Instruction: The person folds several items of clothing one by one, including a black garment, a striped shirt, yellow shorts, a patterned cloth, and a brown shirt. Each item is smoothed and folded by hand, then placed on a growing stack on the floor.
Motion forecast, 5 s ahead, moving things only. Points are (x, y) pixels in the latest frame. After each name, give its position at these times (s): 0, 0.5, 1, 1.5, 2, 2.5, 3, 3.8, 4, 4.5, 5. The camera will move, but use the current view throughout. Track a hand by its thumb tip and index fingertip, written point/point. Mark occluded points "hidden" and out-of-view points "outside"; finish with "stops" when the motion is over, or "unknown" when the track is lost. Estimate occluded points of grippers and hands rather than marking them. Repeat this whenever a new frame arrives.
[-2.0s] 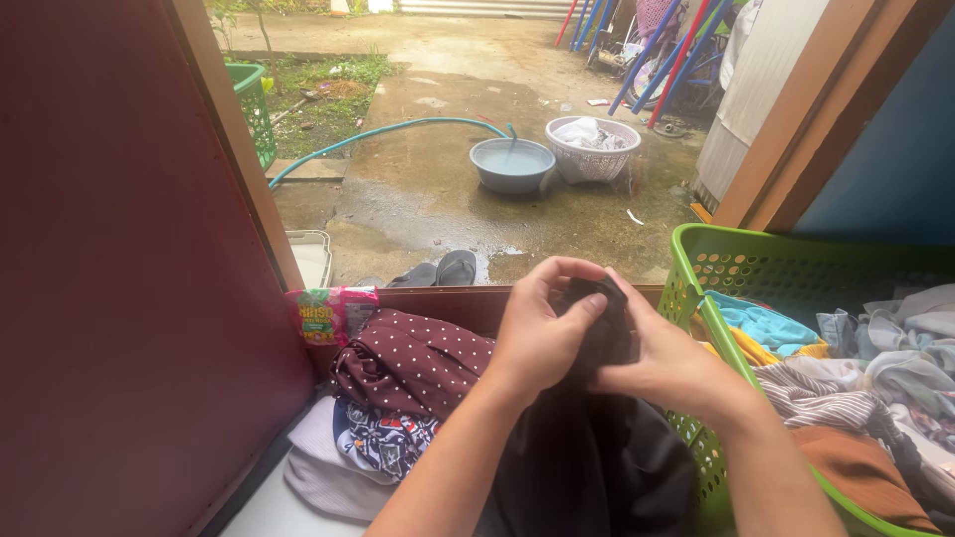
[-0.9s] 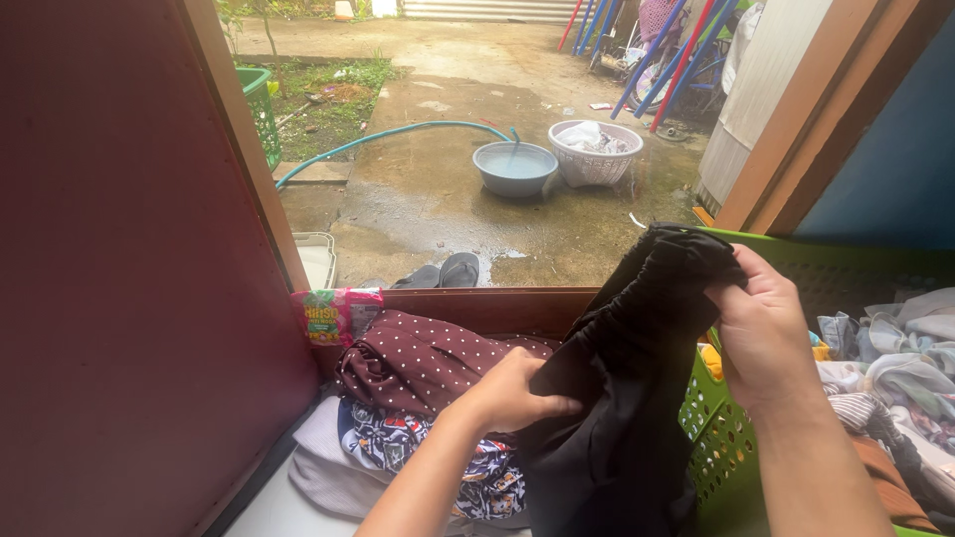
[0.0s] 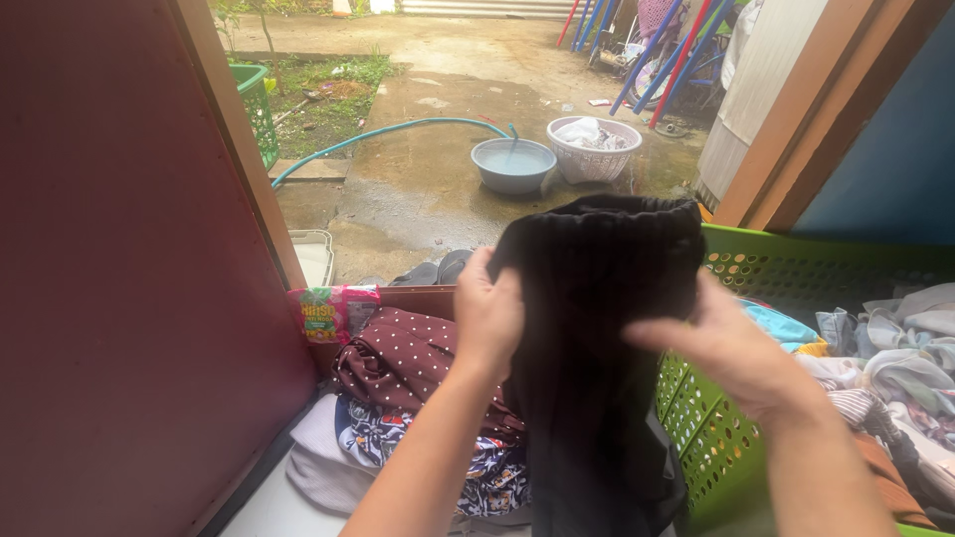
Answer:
black trousers: (594, 351) (628, 329) (670, 259) (612, 312) (576, 416) (620, 386) (645, 311) (594, 375) (591, 377) (574, 322) (580, 309)
left hand: (516, 263)/(523, 251) (629, 365)/(550, 254) (636, 412)/(557, 309) (536, 331)/(514, 328) (573, 301)/(549, 284) (602, 333)/(578, 276) (677, 374)/(589, 292) (594, 274)/(578, 249) (577, 288)/(567, 259) (542, 269)/(537, 251) (516, 270)/(525, 253)
right hand: (641, 335)/(642, 275) (643, 282)/(653, 251) (725, 208)/(680, 200) (702, 247)/(672, 263) (565, 385)/(580, 300) (681, 303)/(687, 293) (688, 259)/(700, 242) (607, 316)/(585, 288) (615, 337)/(584, 324) (527, 439)/(527, 348) (653, 309)/(668, 309)

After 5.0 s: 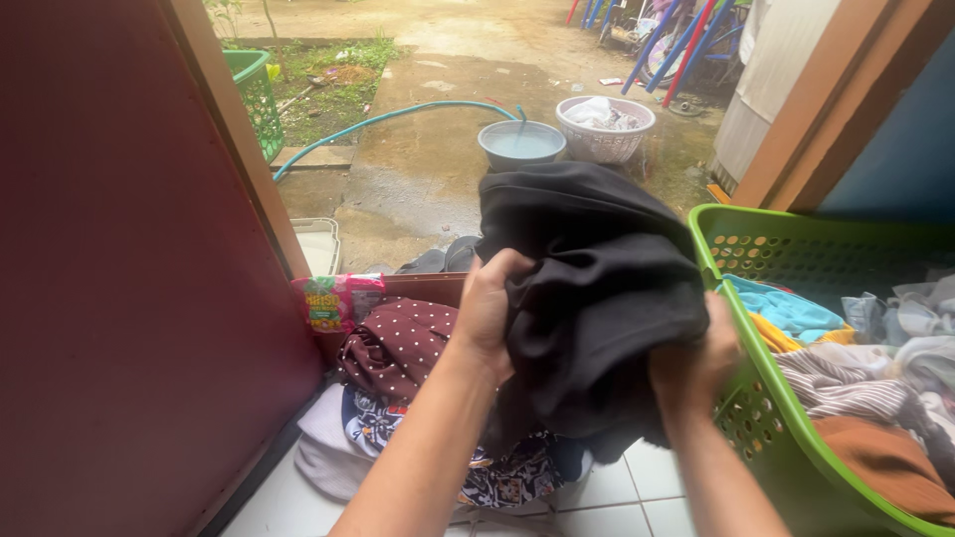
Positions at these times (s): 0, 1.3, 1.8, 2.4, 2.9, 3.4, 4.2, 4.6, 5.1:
black trousers: (594, 298) (478, 344) (465, 319) (462, 339) (407, 350) stops
brown and white striped shorts: (843, 383) (843, 383) (843, 383) (843, 383) (843, 383) (830, 376) (827, 338) (791, 314) (568, 365)
left hand: (527, 259)/(536, 240) (446, 413)/(461, 404) (426, 394)/(427, 395) (494, 379)/(495, 367) (639, 376)/(644, 359) (814, 386)/(814, 343) (782, 387)/(769, 311) (615, 303)/(625, 277) (502, 271)/(535, 260)
right hand: (671, 297)/(687, 296) (480, 480)/(466, 450) (579, 392)/(571, 385) (592, 359)/(588, 351) (677, 334)/(672, 320) (816, 367)/(823, 340) (838, 255)/(851, 248) (658, 245)/(655, 233) (567, 336)/(567, 297)

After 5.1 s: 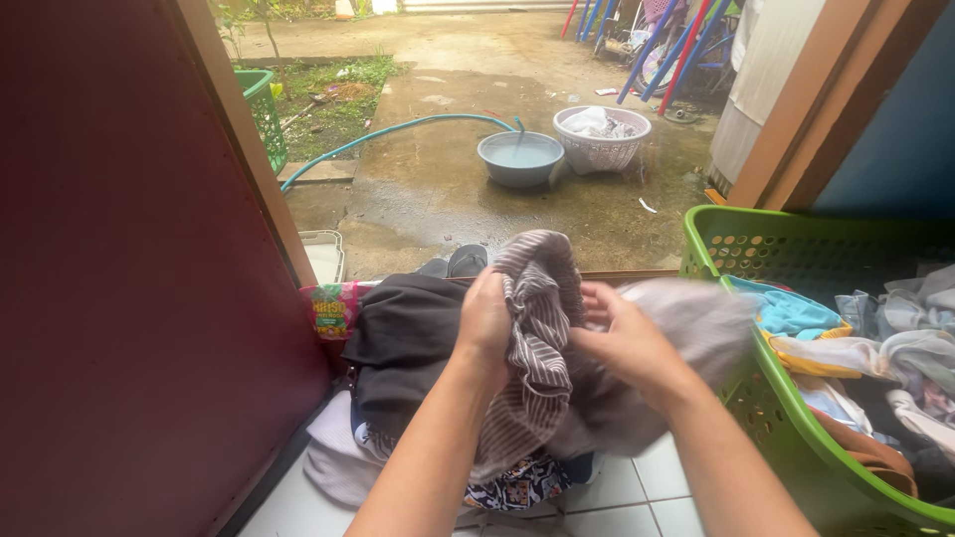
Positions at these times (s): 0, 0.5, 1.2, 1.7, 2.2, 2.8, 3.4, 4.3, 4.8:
brown and white striped shorts: (567, 358) (549, 382) (590, 432) (553, 409) (577, 402) (575, 405) (580, 406) (615, 396) (561, 400)
left hand: (501, 270)/(533, 259) (507, 304)/(471, 266) (573, 351)/(584, 298) (562, 369)/(562, 318) (545, 308)/(569, 303) (551, 328)/(570, 338) (558, 349)/(564, 365) (592, 356)/(616, 358) (555, 296)/(583, 320)
right hand: (566, 332)/(565, 295) (611, 295)/(595, 294) (601, 354)/(584, 304) (632, 326)/(618, 309) (584, 361)/(587, 306) (604, 351)/(593, 310) (605, 361)/(598, 329) (643, 304)/(611, 290) (583, 335)/(580, 313)

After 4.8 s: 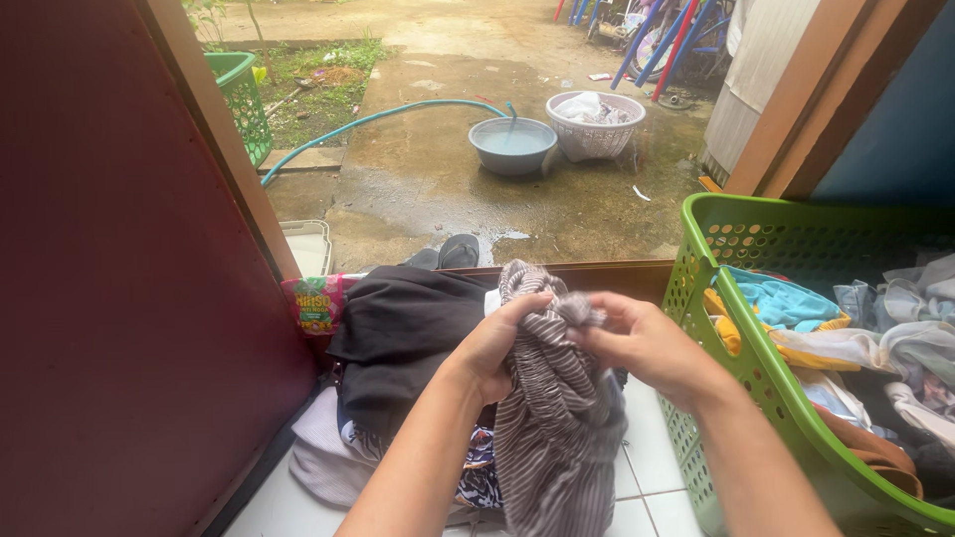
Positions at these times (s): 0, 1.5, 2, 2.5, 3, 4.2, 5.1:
brown and white striped shorts: (555, 395) (581, 326) (579, 386) (580, 397) (572, 399) (574, 349) (635, 366)
left hand: (547, 291)/(576, 315) (417, 287)/(450, 285) (585, 306)/(588, 311) (529, 330)/(534, 328) (561, 386)/(557, 361) (477, 262)/(492, 264) (591, 366)/(547, 394)
right hand: (577, 330)/(573, 307) (810, 281)/(786, 250) (575, 332)/(572, 256) (596, 283)/(586, 286) (611, 312)/(597, 307) (715, 258)/(733, 237) (728, 231)/(748, 211)

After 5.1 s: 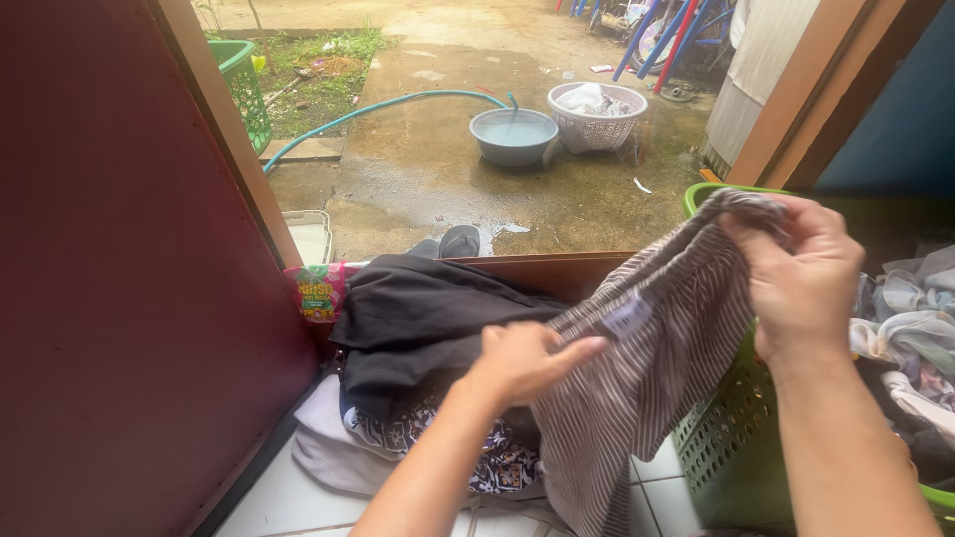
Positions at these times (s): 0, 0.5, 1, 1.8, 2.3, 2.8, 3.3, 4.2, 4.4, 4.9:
brown and white striped shorts: (634, 351) (616, 358) (610, 360) (502, 342) (504, 347) (498, 350) (516, 321) (478, 335) (472, 344) (470, 338)
left hand: (591, 352)/(547, 380) (528, 281)/(533, 295) (596, 241)/(581, 219) (412, 308)/(383, 286) (434, 341)/(428, 281) (432, 329)/(423, 323) (425, 322)/(422, 318) (452, 347)/(430, 323) (442, 353)/(419, 338) (443, 352)/(427, 330)
right hand: (728, 216)/(748, 196) (711, 231)/(729, 222) (644, 252)/(660, 231) (479, 352)/(484, 299) (580, 342)/(595, 326) (557, 410)/(594, 402) (589, 324)/(580, 307) (493, 356)/(507, 331) (486, 361)/(500, 339) (514, 365)/(521, 332)

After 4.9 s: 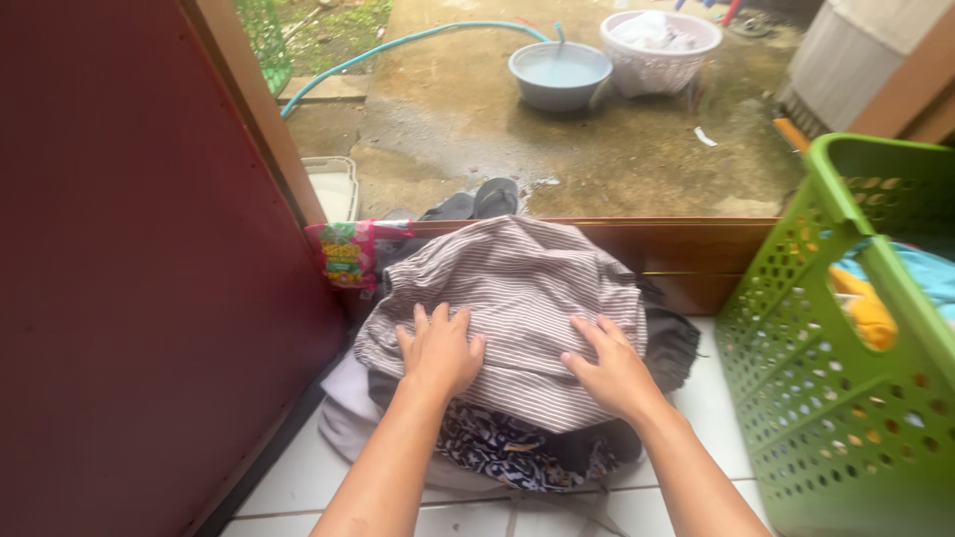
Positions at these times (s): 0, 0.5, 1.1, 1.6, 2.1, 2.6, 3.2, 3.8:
brown and white striped shorts: (510, 316) (482, 319) stops
yellow shorts: (865, 313) (865, 313) (865, 313) (865, 313) (807, 331) (836, 268) outside (774, 311)
turquoise cloth: (918, 272) (918, 272) (918, 272) (918, 272) (918, 272) hidden hidden outside
left hand: (483, 338)/(464, 310) (595, 340)/(589, 296) (787, 377)/(780, 321) outside (892, 346)/(872, 293) (887, 352)/(874, 285) outside (827, 219)/(830, 207)
right hand: (566, 358)/(575, 317) (651, 332)/(657, 288) (849, 334)/(851, 282) outside (887, 394)/(856, 382) outside outside outside

